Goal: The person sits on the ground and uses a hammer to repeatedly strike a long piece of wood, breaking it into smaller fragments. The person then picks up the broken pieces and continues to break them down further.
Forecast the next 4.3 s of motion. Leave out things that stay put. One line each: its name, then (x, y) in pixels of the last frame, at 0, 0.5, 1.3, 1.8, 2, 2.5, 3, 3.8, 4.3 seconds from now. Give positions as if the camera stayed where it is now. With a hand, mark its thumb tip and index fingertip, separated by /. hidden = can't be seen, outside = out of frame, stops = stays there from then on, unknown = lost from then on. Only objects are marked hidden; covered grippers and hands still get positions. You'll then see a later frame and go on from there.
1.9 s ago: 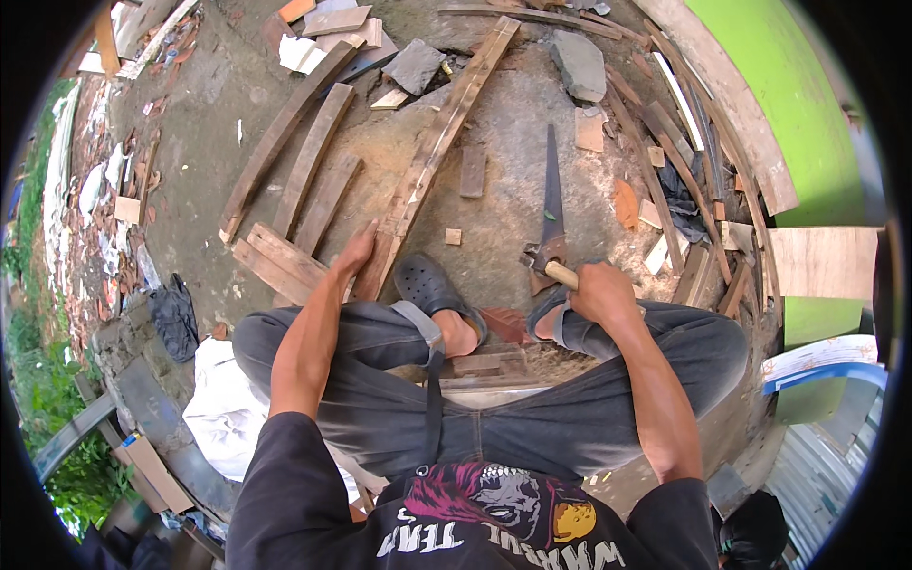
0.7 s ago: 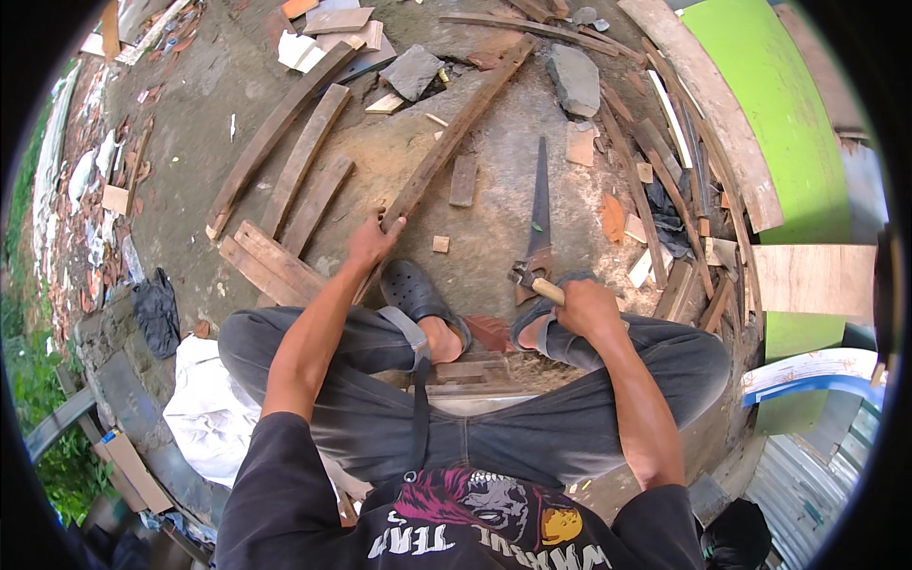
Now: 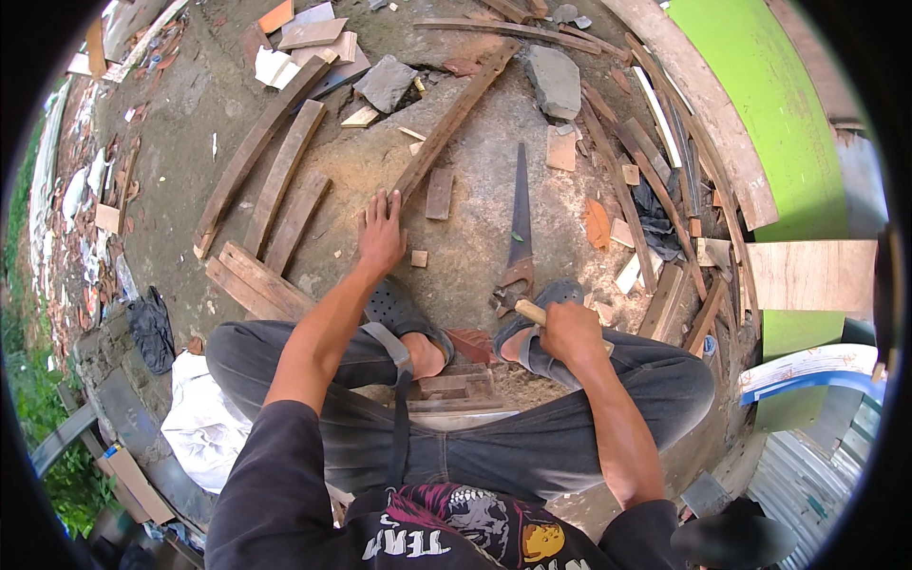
claw hammer with wooden handle: (530, 311) (527, 313) (556, 327) (461, 252) (454, 251) (446, 278) (410, 238) (404, 254) (420, 261)
long wooden plank: (422, 161) (418, 166) (405, 180) (386, 201) (384, 200) (391, 196) (386, 203) (372, 194) (382, 196)
left hand: (403, 231)/(395, 191) (412, 234)/(405, 206) (360, 244)/(345, 240) (358, 283)/(339, 247) (359, 267)/(348, 240) (355, 247)/(347, 237) (367, 283)/(334, 257) (315, 292)/(303, 258) (296, 315)/(284, 277)
right hand: (551, 328)/(555, 326) (547, 327)/(553, 326) (584, 364)/(606, 345) (497, 263)/(500, 251) (490, 261)/(488, 251) (476, 286)/(480, 284) (445, 264)/(444, 254) (452, 289)/(446, 275) (469, 283)/(464, 274)

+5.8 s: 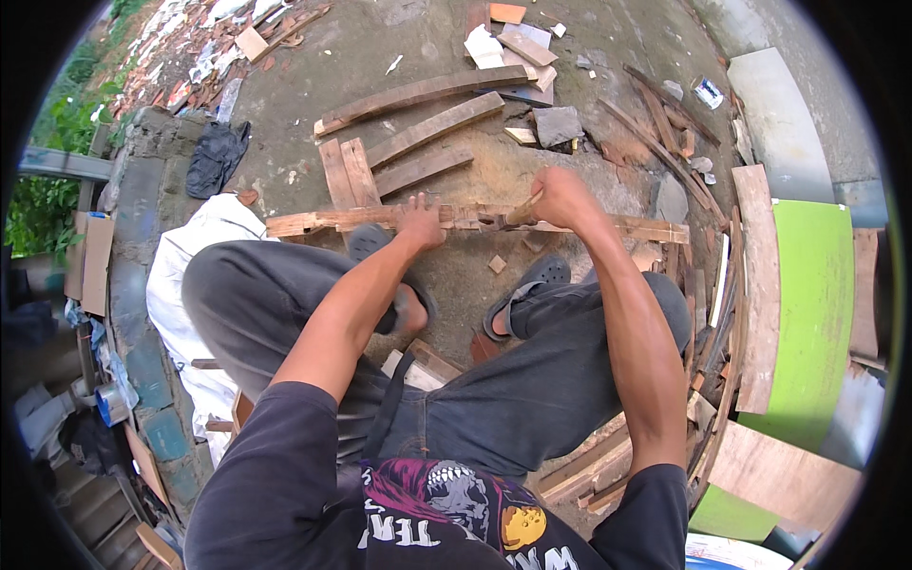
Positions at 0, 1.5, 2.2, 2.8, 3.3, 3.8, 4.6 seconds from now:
claw hammer with wooden handle: (519, 212) (462, 204) (523, 215) (572, 195) (586, 245) (584, 248) (499, 240)
long wooden plank: (470, 217) (484, 240) (471, 243) (492, 229) (492, 229) (492, 229) (474, 237)
left hand: (445, 237)/(438, 198) (445, 264)/(435, 212) (447, 260)/(434, 206) (493, 185)/(499, 193) (525, 241)/(524, 243) (529, 157)/(523, 144) (431, 230)/(408, 198)
right hand: (536, 214)/(542, 203) (398, 196)/(412, 202) (543, 193)/(552, 204) (638, 161)/(640, 181) (612, 204)/(621, 224) (593, 216)/(600, 234) (448, 259)/(456, 256)

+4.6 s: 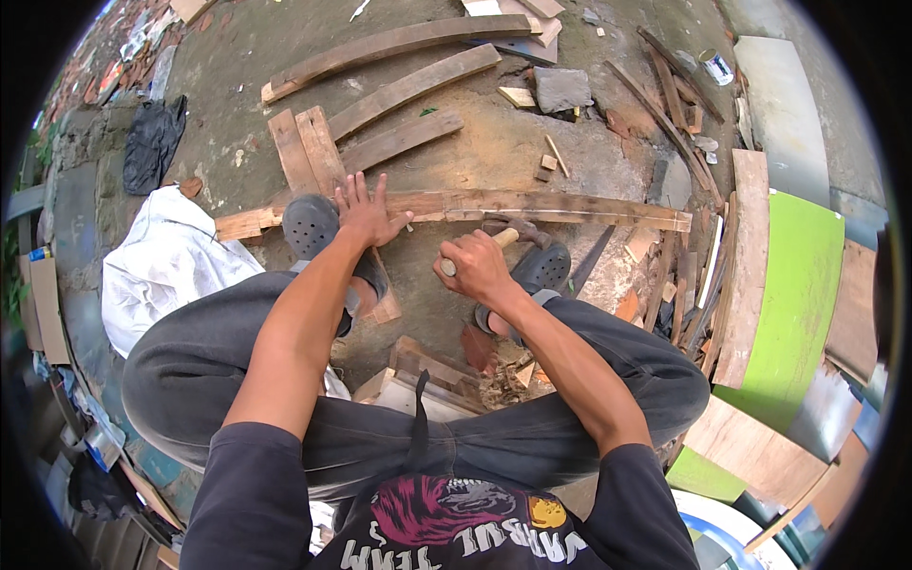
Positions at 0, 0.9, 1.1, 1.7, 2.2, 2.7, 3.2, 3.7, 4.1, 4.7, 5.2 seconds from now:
claw hammer with wooden handle: (500, 239) (477, 235) (453, 219) (491, 235) (526, 276) (601, 300) (576, 303) (578, 263) (547, 203) (542, 183) (535, 202)
left hand: (411, 215)/(379, 175) (405, 216)/(382, 184) (401, 218)/(383, 185) (407, 215)/(383, 184) (417, 207)/(400, 179) (533, 258)/(527, 264) (460, 194)/(436, 162) (446, 244)/(425, 180) stops
right hand: (439, 262)/(449, 260) (403, 235)/(411, 225) (414, 194)/(426, 195) (505, 211)/(507, 230) (569, 264)/(573, 282) (661, 312)/(656, 330) (576, 309)/(582, 322) (579, 237)/(577, 259) (545, 139)/(545, 158) (499, 182)/(509, 186) (493, 227)/(499, 225)

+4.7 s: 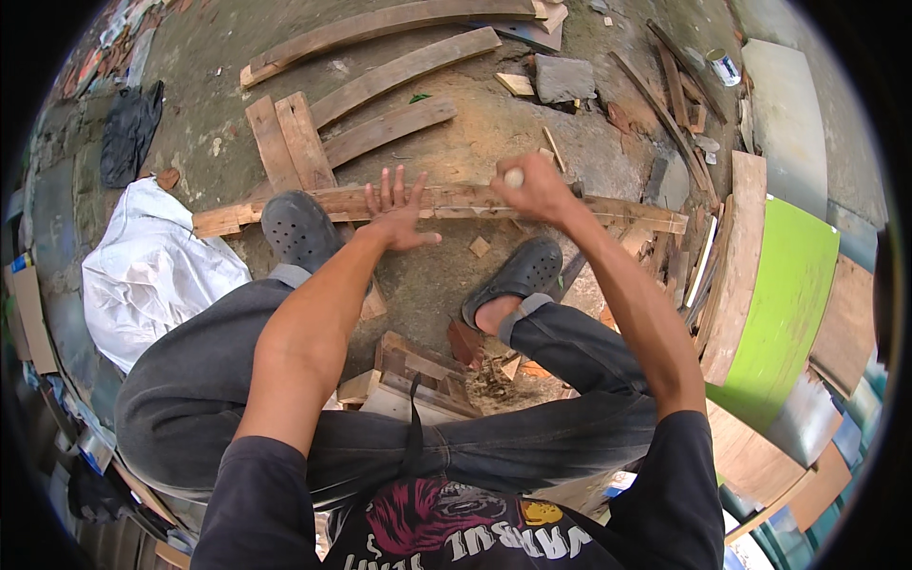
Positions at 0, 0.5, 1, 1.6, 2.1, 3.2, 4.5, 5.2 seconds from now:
claw hammer with wooden handle: (542, 185) (533, 205) (598, 229) (533, 206) (544, 202) (634, 304) (598, 238) (616, 210)
long wooden plank: (445, 201) (448, 201) (451, 201) (451, 202) (452, 200) (494, 206) (478, 203) (474, 203)
right hand: (496, 182)/(506, 186) (486, 230)/(493, 227) (642, 209)/(640, 227) (475, 187)/(486, 191) (547, 196)/(552, 212) (690, 298)/(681, 315) (567, 248)/(575, 246) (660, 202)/(651, 218)

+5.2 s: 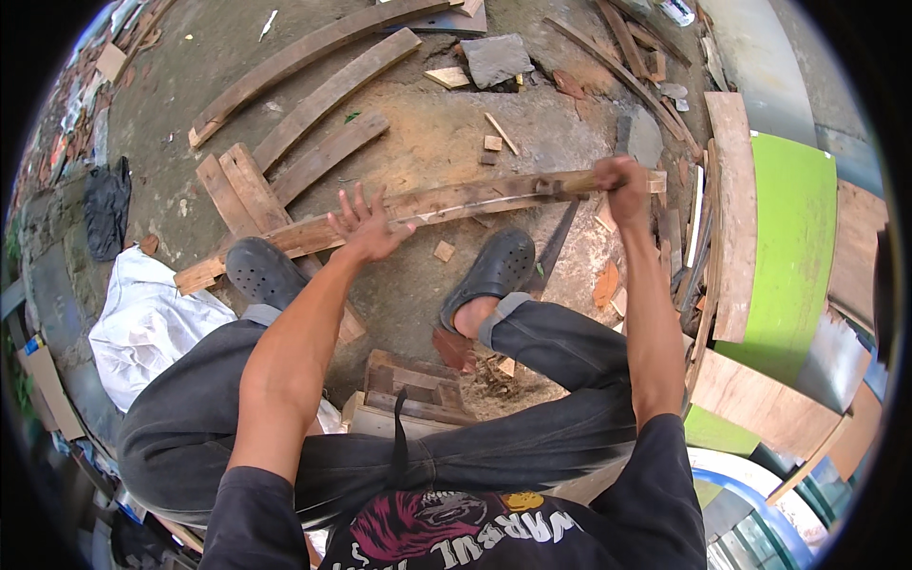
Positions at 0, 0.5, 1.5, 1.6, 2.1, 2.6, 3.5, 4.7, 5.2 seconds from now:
claw hammer with wooden handle: (573, 184) (585, 214) (525, 248) (505, 243) (461, 232) (447, 234) (508, 241) (505, 204) (499, 237)
long wooden plank: (424, 209) (418, 210) (418, 207) (417, 206) (407, 211) (404, 213) stops
right hand: (619, 164)/(614, 184) (650, 178)/(648, 204) (502, 254)/(517, 261) (477, 262)/(492, 263) (400, 268)/(412, 268) (394, 280)/(407, 275) (540, 231)/(544, 255) (500, 233)/(507, 227) (504, 264)/(509, 256)

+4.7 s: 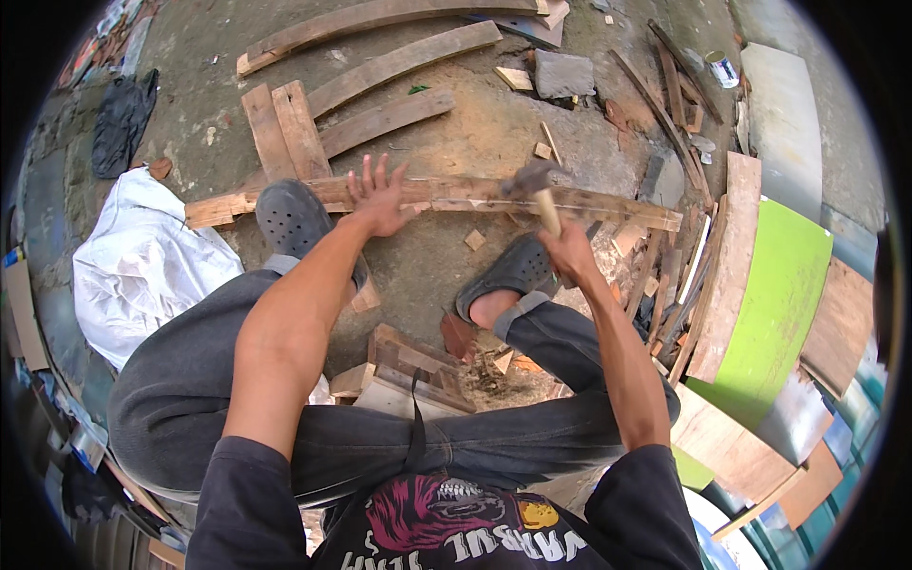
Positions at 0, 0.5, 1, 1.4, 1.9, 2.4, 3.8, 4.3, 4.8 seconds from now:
claw hammer with wooden handle: (547, 209) (532, 238) (527, 245) (528, 252) (523, 258) (501, 235) (533, 244) (505, 231) (508, 221)
right hand: (539, 234)/(543, 231) (533, 264)/(536, 258) (520, 261)/(526, 265) (504, 264)/(509, 269) (505, 270)/(513, 281) (506, 241)/(512, 249) (547, 269)/(541, 245) (515, 237)/(527, 240) (519, 217)/(518, 216)

